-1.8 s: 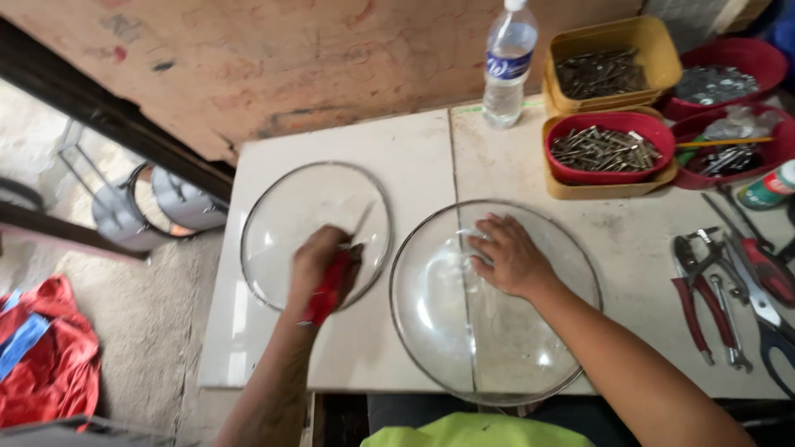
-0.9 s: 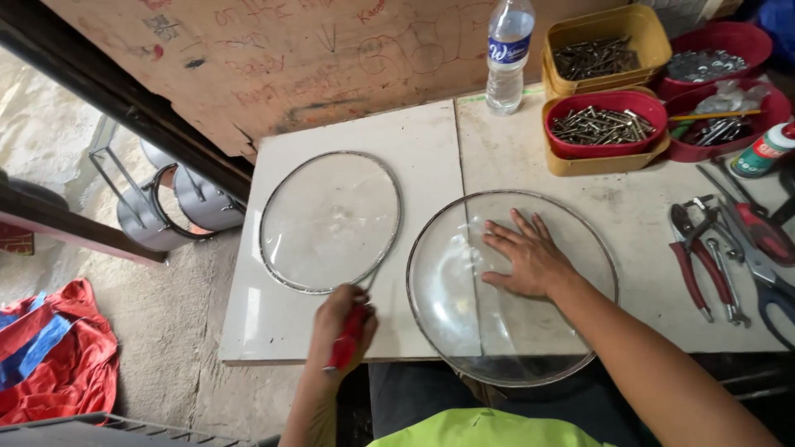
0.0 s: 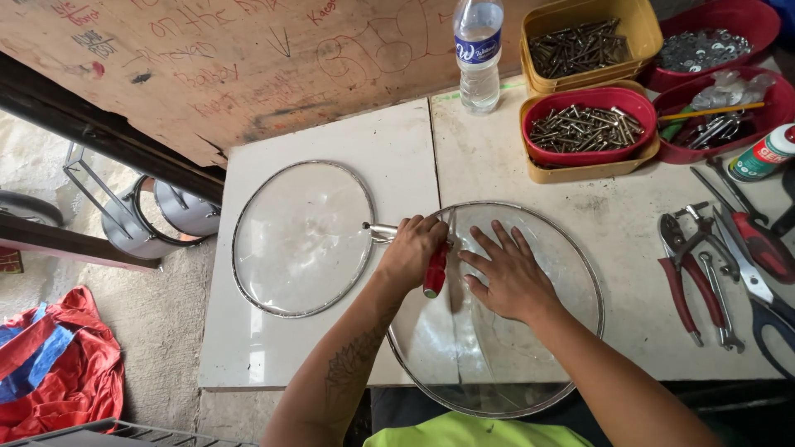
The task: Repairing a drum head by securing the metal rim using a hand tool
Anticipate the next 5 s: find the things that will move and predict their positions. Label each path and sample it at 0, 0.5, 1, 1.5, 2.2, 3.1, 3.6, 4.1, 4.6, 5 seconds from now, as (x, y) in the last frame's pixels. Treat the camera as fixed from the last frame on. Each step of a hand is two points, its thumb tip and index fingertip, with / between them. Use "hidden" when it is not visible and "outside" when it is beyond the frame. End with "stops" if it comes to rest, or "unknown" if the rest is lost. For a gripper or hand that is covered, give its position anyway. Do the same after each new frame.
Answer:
red-handled screwdriver clamped in locking pliers: (439, 256) (444, 250) (442, 257) (442, 248) (439, 250) (450, 256) (452, 249) (453, 249) (457, 256) (461, 250)
left hand: (445, 249)/(440, 242) (447, 241)/(443, 237) (444, 241)/(446, 238) (446, 237)/(441, 237) (446, 235)/(444, 237) (451, 239)/(455, 236) (457, 237)/(455, 232) stops

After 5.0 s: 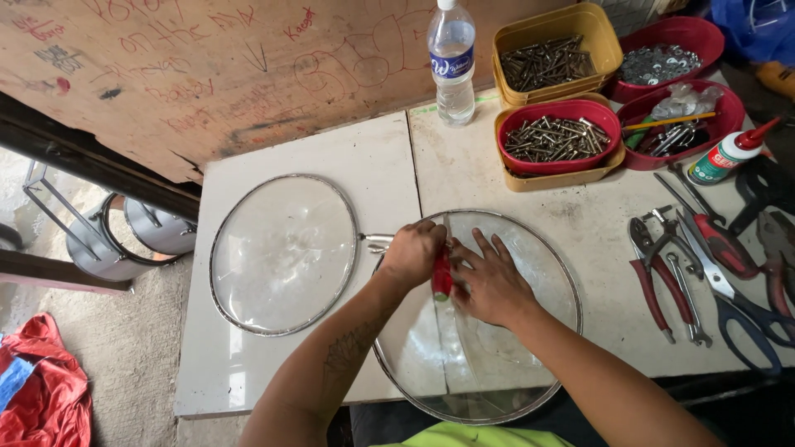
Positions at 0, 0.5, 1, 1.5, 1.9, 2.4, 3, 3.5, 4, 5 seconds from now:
red-handled screwdriver clamped in locking pliers: (442, 261) (436, 265) (437, 264) (446, 254) (433, 271) (476, 292) (462, 322) (447, 323) (425, 276) (433, 254)
left hand: (441, 243)/(440, 243) (443, 250)/(438, 249) (442, 248)/(439, 246) (445, 241)/(443, 241) (428, 251)/(428, 248) (391, 330)/(376, 263) (425, 338)/(410, 331) (416, 326)/(403, 325) (395, 281)/(386, 269) (399, 247)/(404, 237)
right hand: (451, 288)/(449, 265) (450, 288)/(446, 264) (449, 288)/(445, 265) (452, 288)/(449, 265) (449, 267)/(451, 262) (466, 347)/(468, 329) (455, 366)/(458, 363) (437, 365)/(437, 361) (465, 266)/(468, 240) (454, 251)/(461, 212)

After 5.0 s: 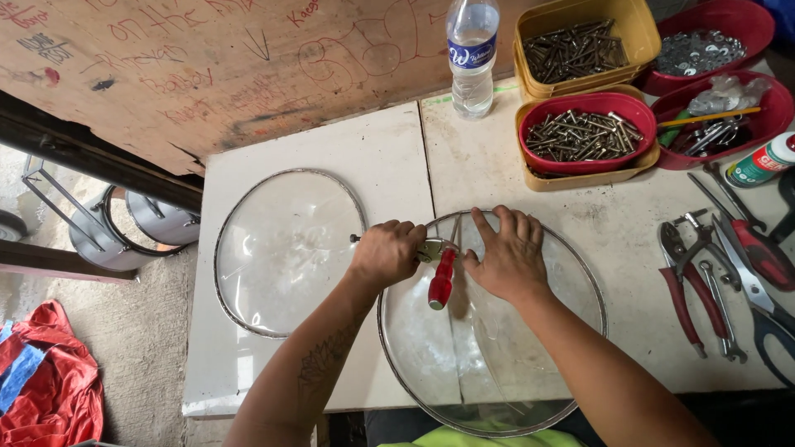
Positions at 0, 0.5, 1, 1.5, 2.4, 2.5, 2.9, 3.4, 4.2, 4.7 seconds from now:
red-handled screwdriver clamped in locking pliers: (447, 258) (443, 254) (434, 249) (441, 257) (450, 260) (447, 260) (463, 262) (455, 265) (442, 260) (447, 262)
left hand: (411, 250)/(416, 240) (414, 232)/(413, 232) (413, 217)/(410, 220) (414, 228)/(417, 227) (416, 237)/(420, 235) (416, 237)/(420, 233) (452, 262)/(451, 230) (457, 249)/(451, 245) (442, 243)/(444, 244) (447, 245)/(447, 243)
right hand: (469, 255)/(477, 213) (470, 254)/(476, 213) (471, 253)/(476, 214) (471, 253)/(475, 214) (467, 254)/(462, 231) (468, 255)/(461, 230) (473, 262)/(464, 235) (472, 256)/(469, 241) (471, 254)/(465, 229) (469, 254)/(461, 243)

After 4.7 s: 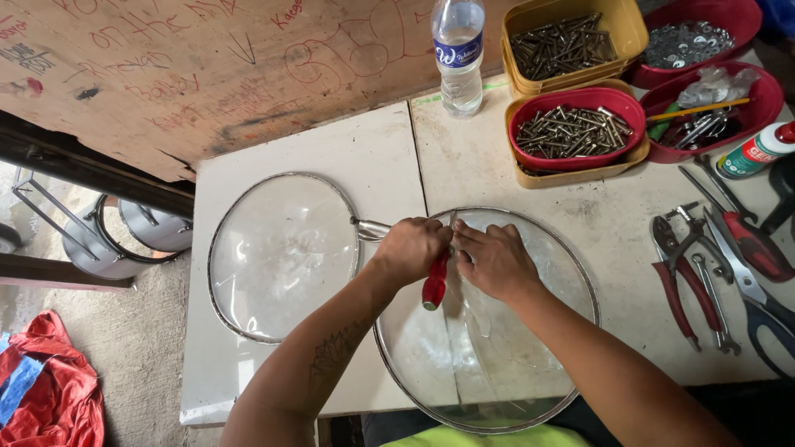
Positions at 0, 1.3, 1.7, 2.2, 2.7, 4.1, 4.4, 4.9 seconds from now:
right hand: (461, 254)/(453, 242) (464, 252)/(453, 236) (463, 252)/(454, 241) (455, 252)/(460, 252) (456, 255)/(459, 254) (455, 255)/(470, 263) stops

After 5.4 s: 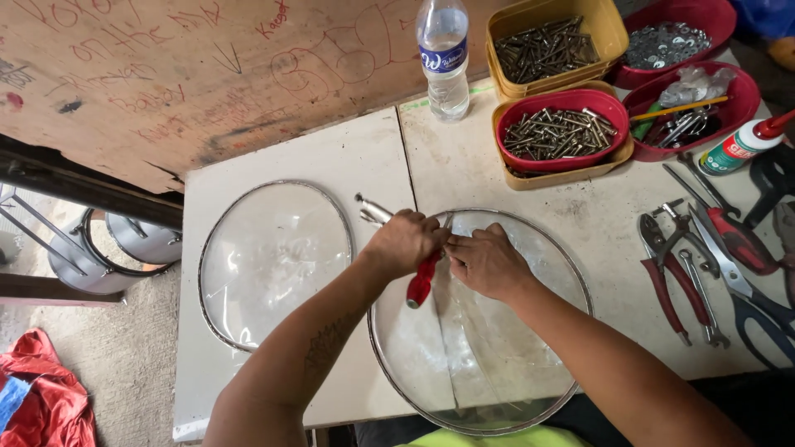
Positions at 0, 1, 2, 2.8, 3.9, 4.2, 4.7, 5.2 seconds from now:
red-handled screwdriver clamped in locking pliers: (429, 263) (442, 269) (434, 266) (432, 259) (439, 259) (431, 257) (336, 280) (374, 350)
left hand: (439, 249)/(434, 244) (445, 250)/(443, 248) (439, 246)/(440, 245) (436, 245)/(436, 244) (441, 247)/(438, 243) (437, 244)/(433, 239) (387, 263)/(376, 266) (416, 345)/(404, 345)
right hand: (451, 258)/(454, 261) (449, 259)/(465, 266) (448, 257)/(459, 263) (450, 256)/(454, 259) (446, 257)/(460, 262) (446, 259)/(456, 262) (449, 273)/(438, 254) (465, 334)/(451, 311)

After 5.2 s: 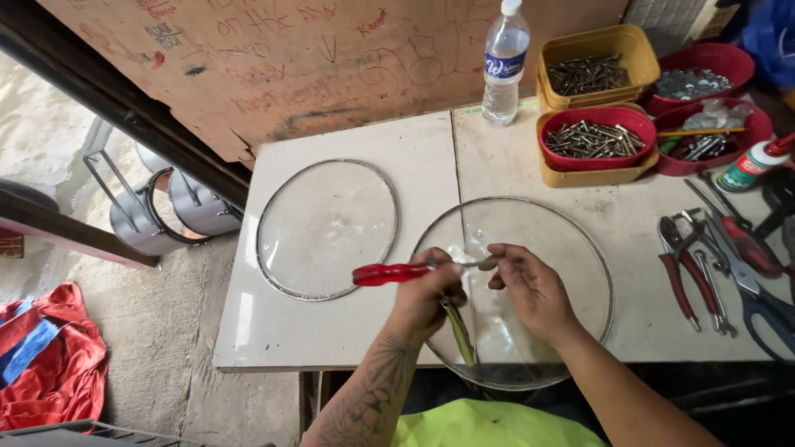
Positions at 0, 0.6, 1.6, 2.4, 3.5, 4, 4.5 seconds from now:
red-handled screwdriver clamped in locking pliers: (425, 269) (442, 292) (466, 233) (463, 229) (474, 238) (474, 229) (478, 232)
left hand: (462, 267)/(449, 271) (487, 305)/(471, 300) (474, 224)/(469, 221) (471, 219)/(470, 216) (480, 220)/(479, 220) (482, 217)/(479, 216) (485, 216)/(483, 217)
right hand: (503, 264)/(492, 250) (513, 270)/(506, 289) (500, 259)/(513, 242) (492, 251)/(500, 222) stops

